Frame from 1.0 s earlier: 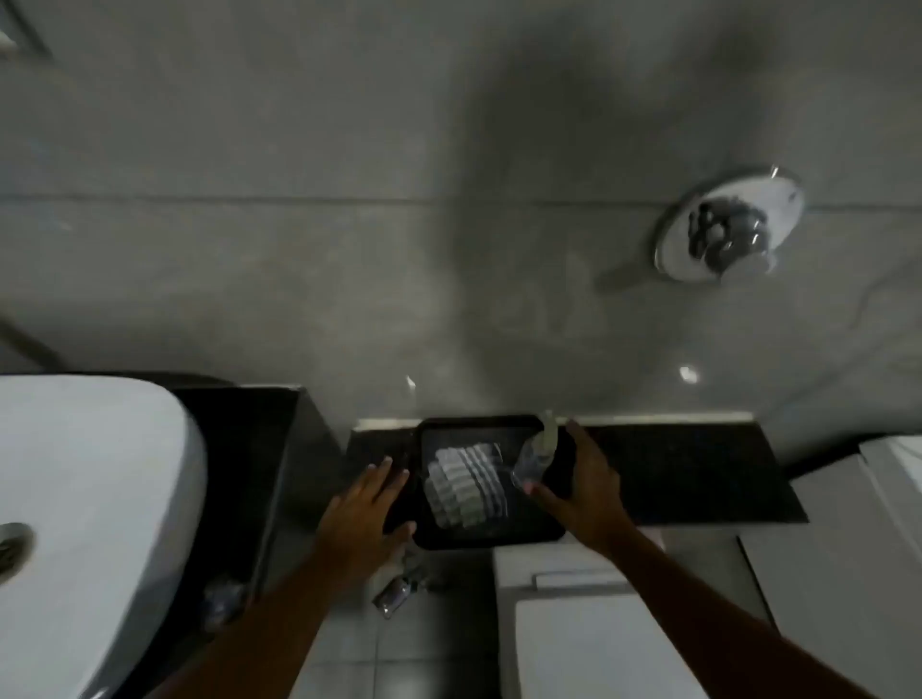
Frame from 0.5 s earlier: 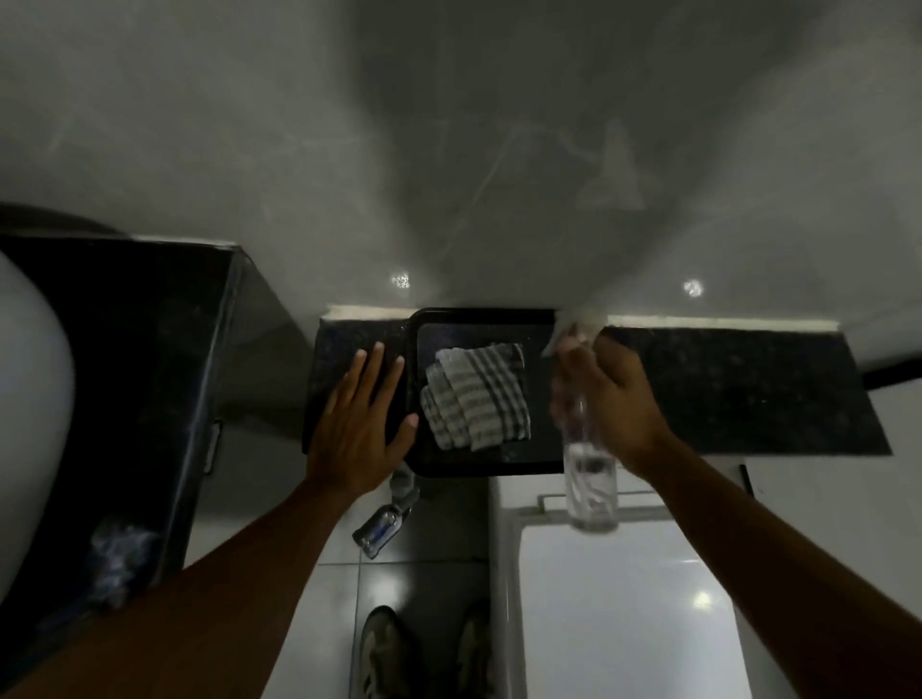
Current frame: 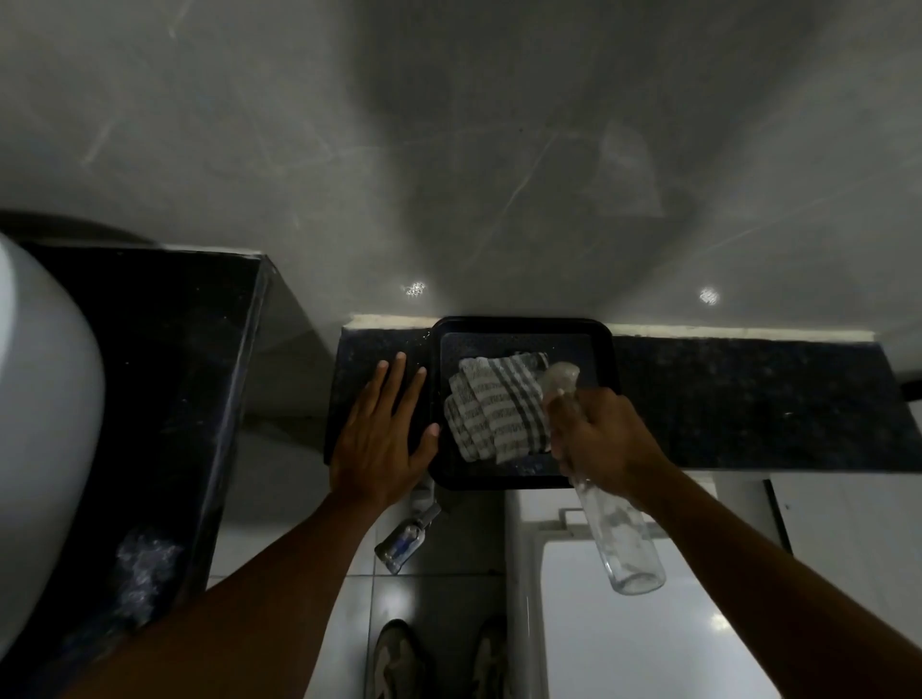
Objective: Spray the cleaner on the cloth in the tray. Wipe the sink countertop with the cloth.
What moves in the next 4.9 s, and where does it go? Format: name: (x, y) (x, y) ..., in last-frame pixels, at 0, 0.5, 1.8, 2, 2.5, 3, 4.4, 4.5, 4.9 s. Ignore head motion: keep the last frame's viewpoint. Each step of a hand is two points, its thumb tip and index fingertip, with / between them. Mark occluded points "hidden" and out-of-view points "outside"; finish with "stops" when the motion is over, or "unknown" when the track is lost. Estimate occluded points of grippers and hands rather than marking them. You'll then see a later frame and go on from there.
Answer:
clear spray bottle: (602, 493) (596, 467) (622, 371) stops
grey and white striped cloth: (498, 406) (498, 406) (500, 400) (501, 402) (481, 410) (121, 594) (162, 538) (168, 520) outside
left hand: (432, 422)/(415, 372) (431, 420)/(415, 372) (470, 453)/(458, 411) (472, 450)/(459, 409) (454, 485)/(444, 427) outside outside outside outside
right hand: (549, 389)/(544, 430) (555, 372)/(549, 406) (535, 401)/(535, 392) (528, 402)/(540, 388) (490, 426)/(497, 396) outside/(89, 565) (56, 599)/(105, 502) (57, 575)/(100, 480) outside

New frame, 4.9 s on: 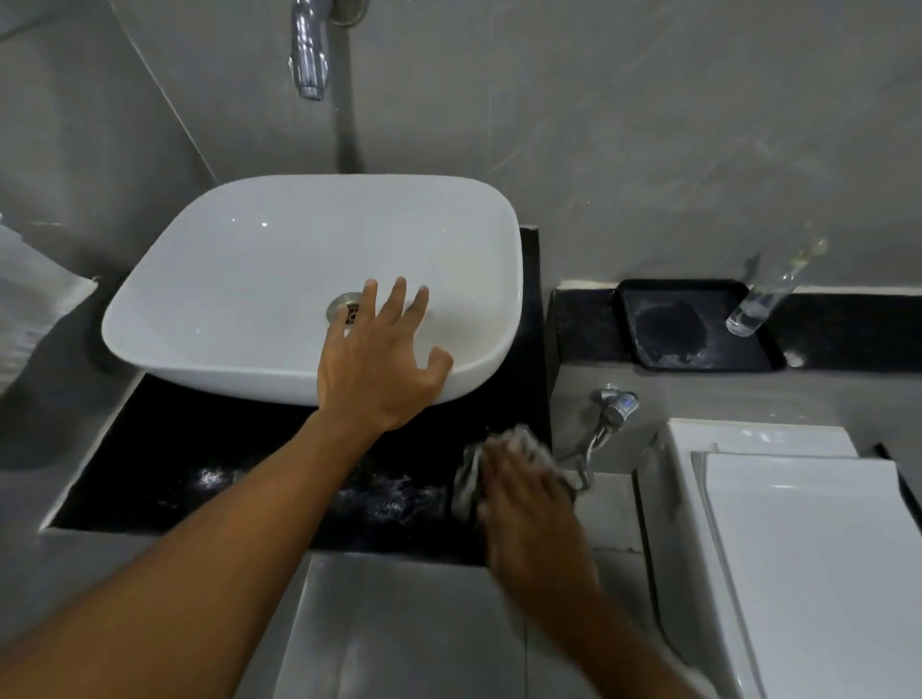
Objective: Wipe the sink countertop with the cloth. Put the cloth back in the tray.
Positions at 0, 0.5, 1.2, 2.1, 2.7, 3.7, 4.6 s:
grey and white striped cloth: (507, 468) (497, 462) (514, 478) (407, 487) (506, 449) (236, 453) (486, 463)
left hand: (440, 348)/(420, 288) (443, 349)/(413, 277) (539, 512)/(515, 447) (413, 527)/(414, 464) (529, 473)/(509, 414) (244, 468)/(241, 442) (492, 510)/(473, 451)
right hand: (488, 509)/(488, 463) (475, 501)/(479, 452) (459, 289)/(509, 242) (460, 291)/(501, 245) (459, 291)/(496, 243) (459, 290)/(493, 244) (498, 500)/(501, 429)

